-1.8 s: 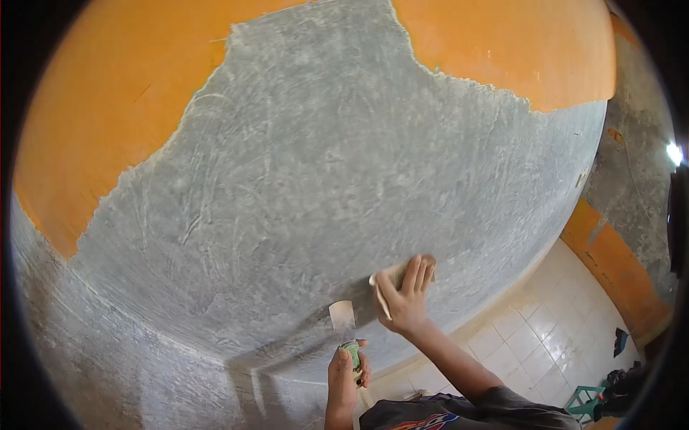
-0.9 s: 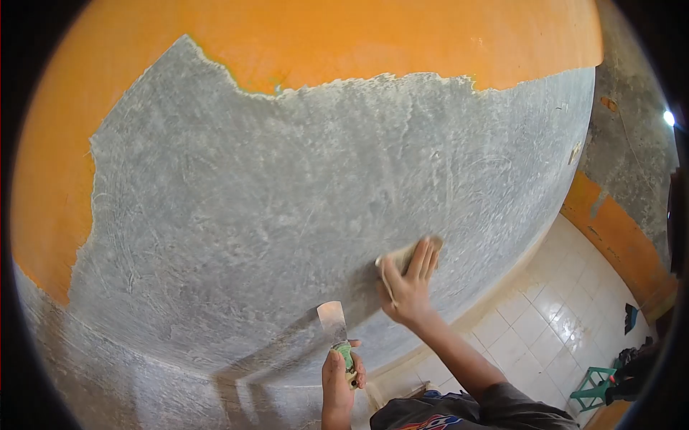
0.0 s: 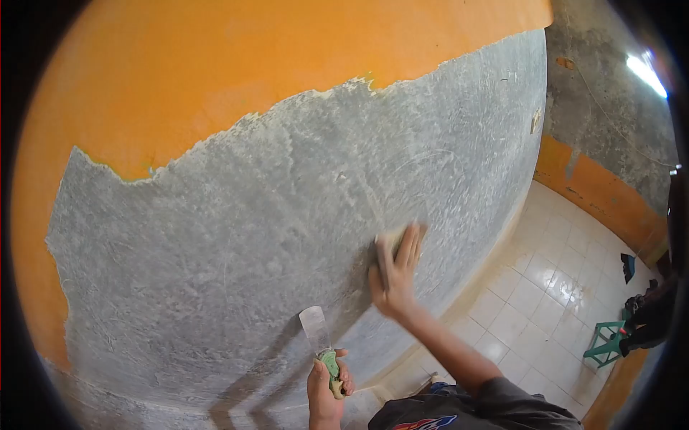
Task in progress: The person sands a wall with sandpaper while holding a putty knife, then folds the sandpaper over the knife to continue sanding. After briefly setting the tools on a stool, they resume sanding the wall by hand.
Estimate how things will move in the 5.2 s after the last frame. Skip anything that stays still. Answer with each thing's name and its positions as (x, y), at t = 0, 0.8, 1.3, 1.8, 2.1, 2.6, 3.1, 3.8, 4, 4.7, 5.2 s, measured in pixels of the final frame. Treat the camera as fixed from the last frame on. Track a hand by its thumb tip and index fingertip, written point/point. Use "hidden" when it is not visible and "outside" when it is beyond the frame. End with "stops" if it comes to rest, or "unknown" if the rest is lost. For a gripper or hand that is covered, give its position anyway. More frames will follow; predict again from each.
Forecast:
folded sandpaper sheet: (397, 241) (371, 168) (296, 205) (268, 280) (185, 256) (135, 312) (162, 365) (153, 382) (173, 401) (157, 391) (178, 396)
green-handled putty knife: (324, 347) (323, 353) (299, 371) (277, 386) (261, 394) (231, 413) (226, 423) (222, 426) (224, 425) (238, 425) (247, 426)
left hand: (314, 361)/(342, 354) (314, 366)/(340, 370) (292, 384)/(320, 380) (274, 399)/(301, 390) (258, 408)/(283, 397) (229, 424)/(249, 415) outside/(240, 424) outside/(236, 427) outside/(239, 427) outside/(252, 426) outside/(261, 425)
right hand: (373, 270)/(376, 240) (340, 212)/(334, 168) (288, 251)/(248, 216) (277, 310)/(235, 296) (202, 285)/(155, 271) (159, 326)/(119, 325) (179, 368)/(147, 374) (171, 391)/(144, 391) (183, 397)/(155, 402) (170, 398)/(144, 395) (191, 406)/(167, 401)

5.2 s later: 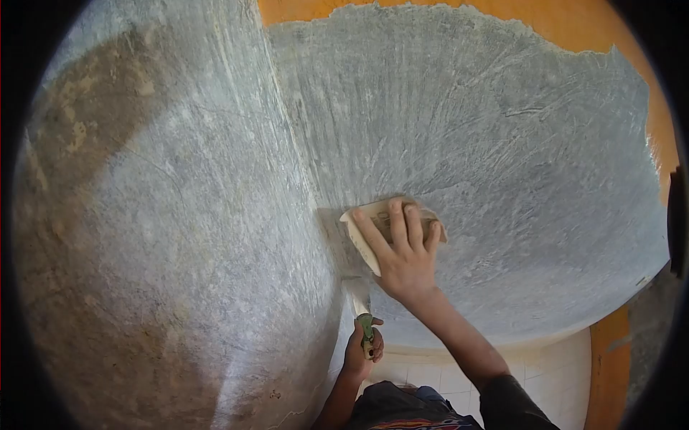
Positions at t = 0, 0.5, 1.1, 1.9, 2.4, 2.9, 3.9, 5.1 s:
folded sandpaper sheet: (385, 228) (372, 258) (436, 279) (474, 284) (493, 277) (522, 264) (566, 235) (579, 243)
green-handled putty knife: (363, 316) (361, 319) (383, 318) (431, 310) (454, 305) (464, 305) (470, 302) (501, 300)
left hand: (354, 321)/(381, 324) (352, 323)/(376, 325) (372, 323)/(396, 327) (421, 315)/(439, 322) (447, 312)/(459, 320) (460, 314)/(470, 320) (473, 315)/(478, 316) (503, 311)/(507, 312)
right hand: (375, 251)/(359, 221) (372, 271)/(357, 244) (422, 293)/(419, 271) (456, 295)/(467, 270) (476, 284)/(488, 262) (502, 271)/(516, 249) (541, 244)/(555, 222) (561, 253)/(574, 231)

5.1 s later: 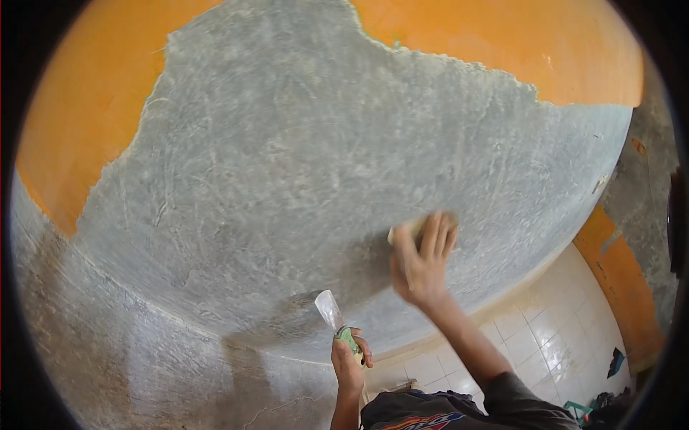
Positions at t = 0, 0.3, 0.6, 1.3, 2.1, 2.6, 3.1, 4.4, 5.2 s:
folded sandpaper sheet: (418, 233) (419, 266) (488, 185) (455, 258) (439, 194) (338, 267) (270, 266) (185, 284) (119, 271)
green-handled putty knife: (338, 327) (356, 321) (363, 316) (376, 310) (359, 314) (321, 327) (277, 334) (227, 351) (226, 352)
left hand: (336, 341)/(359, 333) (350, 334)/(372, 329) (358, 330)/(379, 325) (369, 324)/(390, 321) (355, 326)/(377, 321) (318, 338)/(344, 330) (270, 345)/(300, 337) (220, 358)/(243, 354) (219, 360)/(244, 356)
right hand: (397, 254)/(396, 226) (404, 275)/(406, 250) (458, 201)/(473, 164) (437, 269)/(450, 243) (413, 224)/(415, 187) (349, 280)/(316, 263) (283, 273)/(245, 264) (204, 300)/(166, 298) (132, 283)/(109, 271)

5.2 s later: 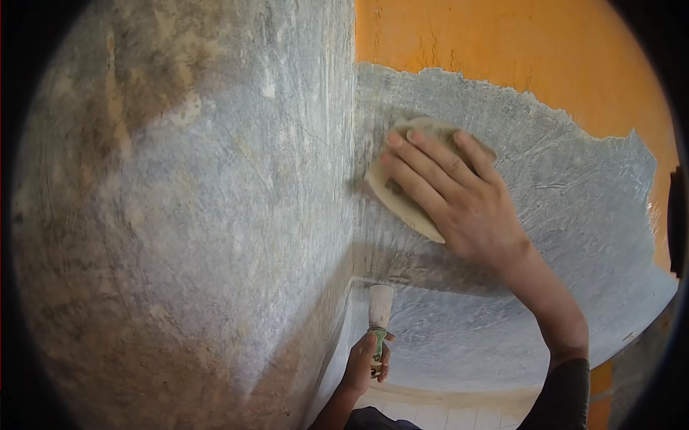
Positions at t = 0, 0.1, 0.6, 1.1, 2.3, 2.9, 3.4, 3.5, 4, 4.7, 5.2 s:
folded sandpaper sheet: (418, 175) (395, 208) (392, 223) (438, 176) (537, 279) (551, 294) (560, 307) (536, 321) (578, 310) (611, 295) (627, 286)
green-handled putty knife: (378, 328) (378, 328) (379, 329) (381, 330) (408, 331) (455, 332) (493, 334) (499, 335) (527, 334) (539, 337) (543, 339)
left hand: (371, 334)/(392, 340) (372, 334)/(392, 340) (373, 336)/(392, 342) (375, 337)/(396, 343) (405, 339)/(415, 343) (450, 337)/(456, 346) (492, 341)/(490, 352) (498, 342)/(496, 352) (526, 339)/(521, 352) (540, 342)/(535, 353) (543, 342)/(539, 354)
right hand: (420, 201)/(395, 160) (405, 224)/(372, 191) (400, 248)/(365, 223) (424, 208)/(409, 159) (510, 283)/(534, 262) (524, 297)/(552, 278) (536, 308)/(565, 294) (514, 325)/(539, 309) (559, 310)/(582, 296) (594, 299)/(615, 282) (615, 290)/(632, 273)

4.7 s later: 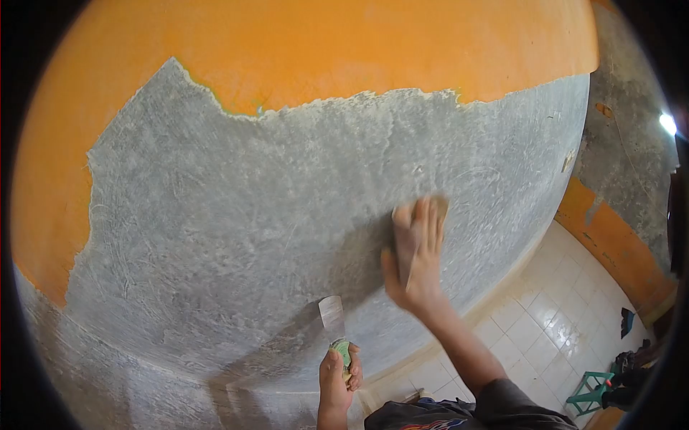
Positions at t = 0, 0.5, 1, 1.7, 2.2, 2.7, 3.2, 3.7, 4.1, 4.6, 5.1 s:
folded sandpaper sheet: (416, 223) (434, 191) (432, 200) (432, 236) (438, 218) (463, 180) (434, 212) (398, 231) (337, 256) (228, 198) (130, 251)
green-handled putty knife: (338, 339) (348, 336) (349, 335) (366, 310) (417, 235) (429, 234) (401, 268) (337, 324) (288, 351) (257, 366) (247, 368)
left hand: (330, 351)/(356, 351) (339, 346)/(364, 348) (342, 345)/(365, 346) (358, 327)/(381, 325) (413, 253)/(436, 260) (437, 253)/(452, 255) (405, 290)/(420, 290) (333, 341)/(354, 338) (280, 365)/(310, 354) (256, 376)/(279, 367) (247, 377)/(265, 372)
right hand: (388, 249)/(402, 206) (412, 216)/(423, 171) (416, 225)/(421, 181) (409, 252)/(425, 219) (410, 243)/(426, 207) (433, 199)/(454, 162) (410, 236)/(420, 197) (376, 252)/(379, 220) (324, 281)/(313, 247) (225, 248)/(201, 206) (144, 262)/(106, 223)

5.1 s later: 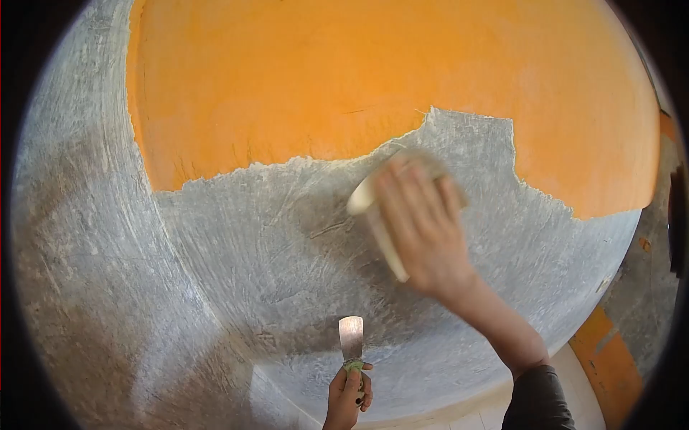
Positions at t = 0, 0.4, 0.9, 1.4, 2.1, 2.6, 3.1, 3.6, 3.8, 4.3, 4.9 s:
folded sandpaper sheet: (401, 202) (413, 188) (400, 200) (406, 226) (347, 270) (467, 231) (472, 278) (401, 330) (439, 287) (392, 314) (368, 316)
green-handled putty knife: (353, 359) (342, 366) (343, 361) (346, 361) (343, 366) (342, 367) (345, 368) (347, 359) (357, 357) (372, 327) (405, 342)
left hand: (353, 367)/(369, 368) (342, 373)/(357, 375) (342, 368)/(361, 372) (336, 370)/(359, 372) (336, 374)/(358, 377) (334, 375)/(355, 376) (337, 376)/(357, 377) (338, 371)/(360, 372) (344, 376)/(373, 372) (363, 342)/(381, 342) (375, 320)/(346, 304)
right hand: (399, 218)/(400, 165) (393, 217)/(389, 170) (388, 226)/(385, 174) (389, 257)/(374, 216) (342, 285)/(330, 244) (432, 252)/(457, 210) (439, 286)/(467, 260) (381, 350)/(391, 317) (399, 305)/(427, 270) (384, 360)/(388, 318) (408, 350)/(403, 337)

